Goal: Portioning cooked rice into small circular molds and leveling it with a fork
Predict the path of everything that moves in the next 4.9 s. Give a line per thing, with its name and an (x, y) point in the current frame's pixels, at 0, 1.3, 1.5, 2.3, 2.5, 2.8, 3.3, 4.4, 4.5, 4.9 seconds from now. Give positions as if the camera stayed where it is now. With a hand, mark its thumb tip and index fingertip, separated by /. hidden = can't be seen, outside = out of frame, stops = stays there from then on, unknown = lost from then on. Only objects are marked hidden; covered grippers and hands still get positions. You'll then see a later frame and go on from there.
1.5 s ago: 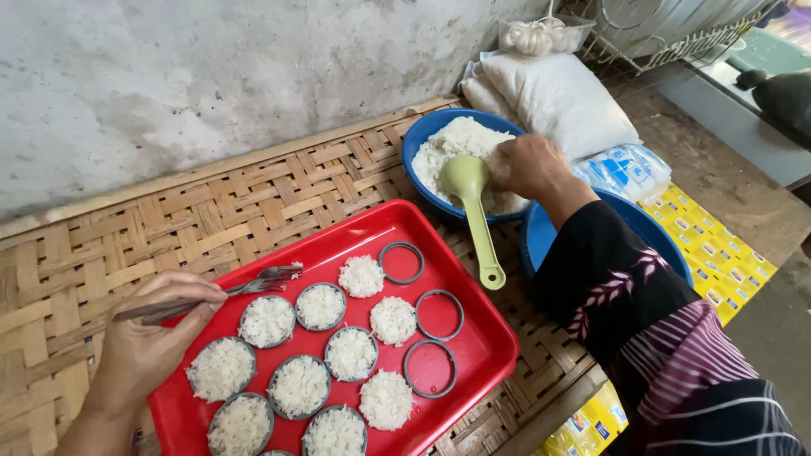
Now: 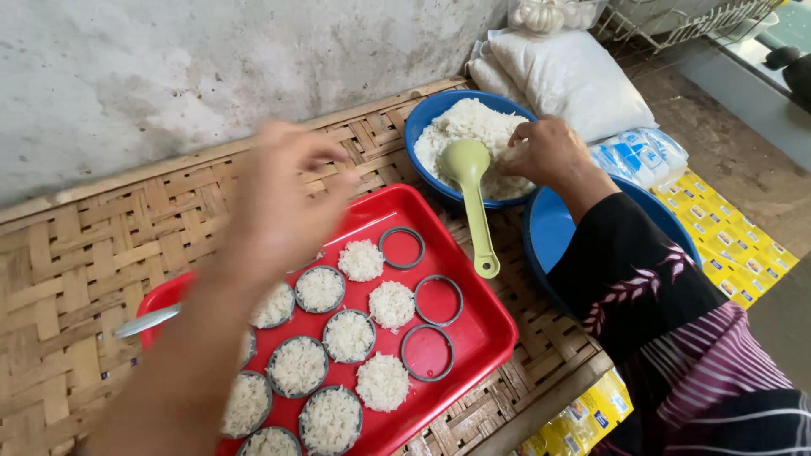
light green plastic rice scoop: (471, 193) (427, 175) (432, 182) (432, 195) (422, 197) (419, 195) (420, 199) (418, 206) (417, 206) (397, 242)
left hand: (349, 179)/(344, 163) (426, 179)/(433, 173) (430, 187)/(440, 176) (428, 208)/(445, 184) (418, 205)/(429, 183) (412, 206)/(425, 185) (414, 208)/(425, 189) (407, 217)/(419, 196) (404, 219)/(419, 197) (379, 260)/(405, 233)
right hand: (507, 173)/(516, 146) (511, 163)/(520, 146) (506, 161)/(514, 144) (479, 122)/(490, 113) (510, 151)/(506, 141) (527, 131)/(512, 123) (457, 155)/(467, 116) (477, 163)/(479, 148) (487, 159)/(487, 143) (484, 194)/(480, 188)

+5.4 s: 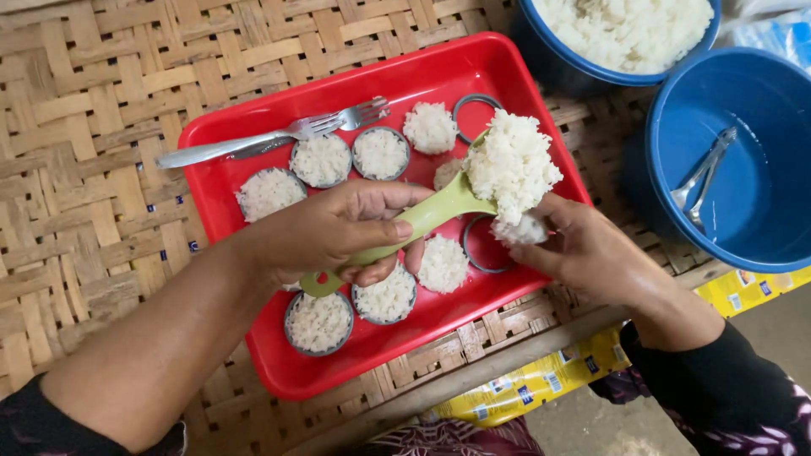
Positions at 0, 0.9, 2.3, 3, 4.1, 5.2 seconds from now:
light green plastic rice scoop: (435, 210) (416, 201) (411, 204) (414, 212) (417, 220) (417, 199)
left hand: (406, 229)/(448, 200) (389, 228)/(432, 203) (388, 229)/(429, 205) (390, 237)/(431, 222) (389, 244)/(433, 226) (391, 226)/(432, 207)
right hand: (513, 258)/(516, 234) (548, 185)/(556, 195) (518, 266)/(540, 246) (518, 223)/(515, 247) (514, 167)/(503, 143) (514, 202)/(530, 193)

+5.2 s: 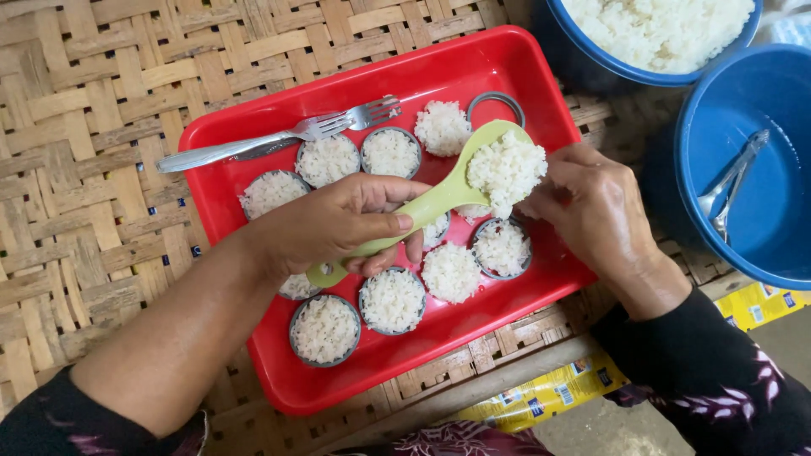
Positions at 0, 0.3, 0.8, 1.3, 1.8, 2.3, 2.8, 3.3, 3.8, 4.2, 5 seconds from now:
light green plastic rice scoop: (435, 201) (434, 199) (443, 205) (450, 209) (439, 199) (435, 189) (440, 184) (438, 171) (440, 154) (423, 124) (412, 114)
left hand: (409, 230)/(450, 210) (407, 228)/(449, 205) (416, 230)/(457, 210) (428, 232)/(465, 218) (411, 226)/(452, 204) (413, 215)/(452, 190) (421, 207)/(455, 184) (421, 191)/(447, 157) (429, 180)/(457, 160) (405, 159)/(432, 126) (392, 144)/(416, 112)
right hand: (532, 204)/(549, 195) (565, 199)/(566, 183) (529, 233)/(532, 134) (545, 215)/(557, 151) (565, 178)/(578, 161) (591, 189)/(568, 175) (516, 196)/(556, 169) (479, 131)/(518, 77) (492, 124)/(503, 76) (526, 99)/(529, 58) (512, 131)/(513, 107)

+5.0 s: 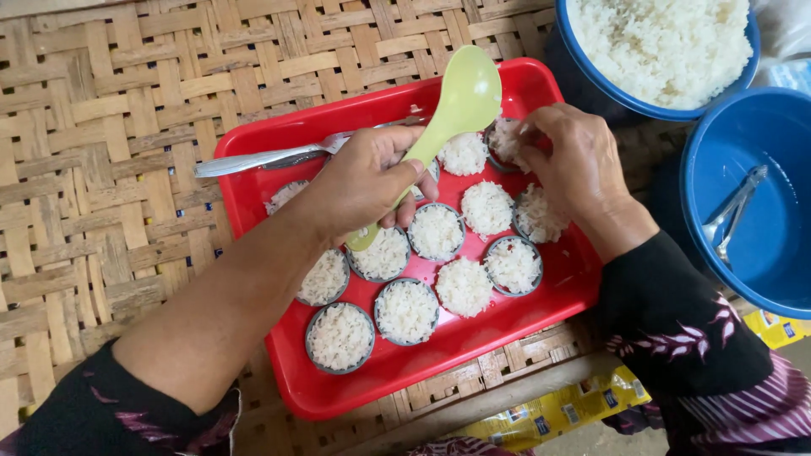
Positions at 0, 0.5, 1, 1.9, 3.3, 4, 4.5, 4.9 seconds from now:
light green plastic rice scoop: (433, 137) (431, 132) (422, 129) (456, 161) (653, 49) (630, 68) (615, 71) (620, 71)
left hand: (414, 164)/(436, 135) (412, 159)/(434, 128) (406, 165)/(433, 127) (438, 187)/(454, 202) (620, 81)/(623, 97) (594, 94)/(622, 81) (582, 95)/(595, 76) (588, 95)/(597, 77)
right hand: (523, 157)/(524, 134) (525, 157)/(527, 138) (504, 116)/(507, 102) (532, 159)/(544, 146) (735, 48)/(729, 33) (741, 11)/(742, 12) (694, 47)/(707, 10) (740, 4)/outside

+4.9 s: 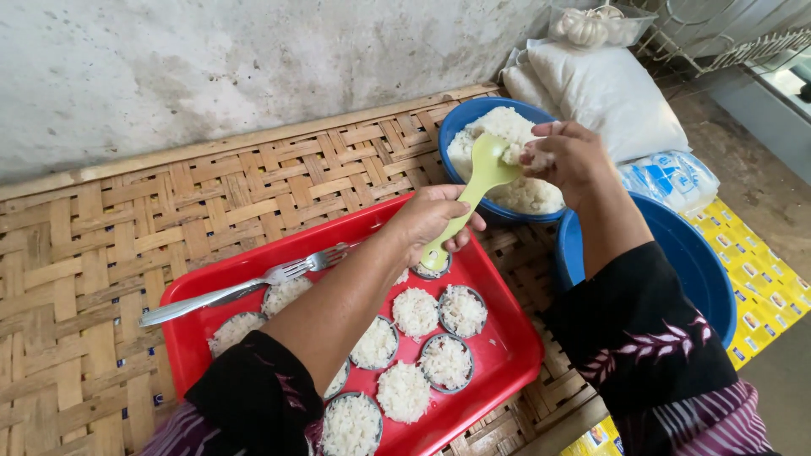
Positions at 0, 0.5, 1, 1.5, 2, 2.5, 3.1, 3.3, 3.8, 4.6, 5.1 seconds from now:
light green plastic rice scoop: (474, 190) (468, 186) (464, 188) (464, 177) (477, 160) (456, 170) (431, 181) stops
left hand: (463, 207)/(470, 192) (455, 208)/(477, 199) (449, 208)/(475, 201) (452, 199)/(473, 188) (461, 195)/(487, 190) (456, 162)/(463, 163) (348, 373)/(348, 362) (317, 366)/(316, 351) (290, 349)/(296, 332) (49, 421)/(53, 406) (225, 275)/(225, 285)
right hand: (541, 142)/(538, 129) (541, 253)/(526, 219) (469, 367)/(457, 342) (520, 244)/(517, 219) (522, 145)/(521, 143) (523, 186)/(519, 180) (471, 339)/(457, 330) (459, 360)/(446, 350) (470, 351)/(468, 341) (475, 308)/(467, 296) (483, 294)/(486, 310)

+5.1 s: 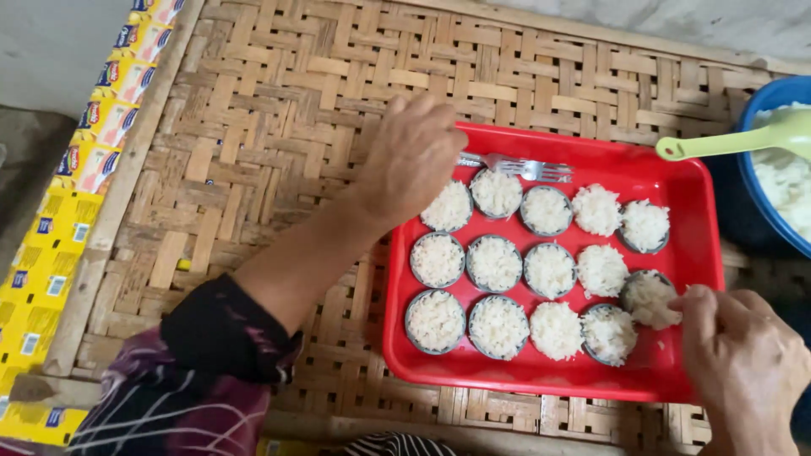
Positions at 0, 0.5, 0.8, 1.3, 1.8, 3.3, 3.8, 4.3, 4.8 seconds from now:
metal fork: (471, 158) (445, 158) (452, 152) (563, 196) (704, 288) (692, 137) (697, 155) (685, 149) (671, 159)
metal fork: (513, 170) (502, 164) (493, 166) (573, 208) (712, 323) outside outside (796, 264) (785, 262)
left hand: (449, 139)/(444, 149) (471, 149)/(468, 158) (470, 146)/(465, 156) (539, 161)/(536, 199) (685, 216)/(695, 212) (709, 153)/(710, 160) (694, 178)/(706, 166) (683, 177)/(695, 172) (667, 181)/(676, 177)
right hand: (703, 293)/(687, 311) (673, 297)/(685, 290) (674, 290)/(686, 287) (734, 292)/(786, 277) (699, 316)/(706, 285) outside/(795, 220) outside (780, 245)/(789, 242) (773, 246)/(784, 245)

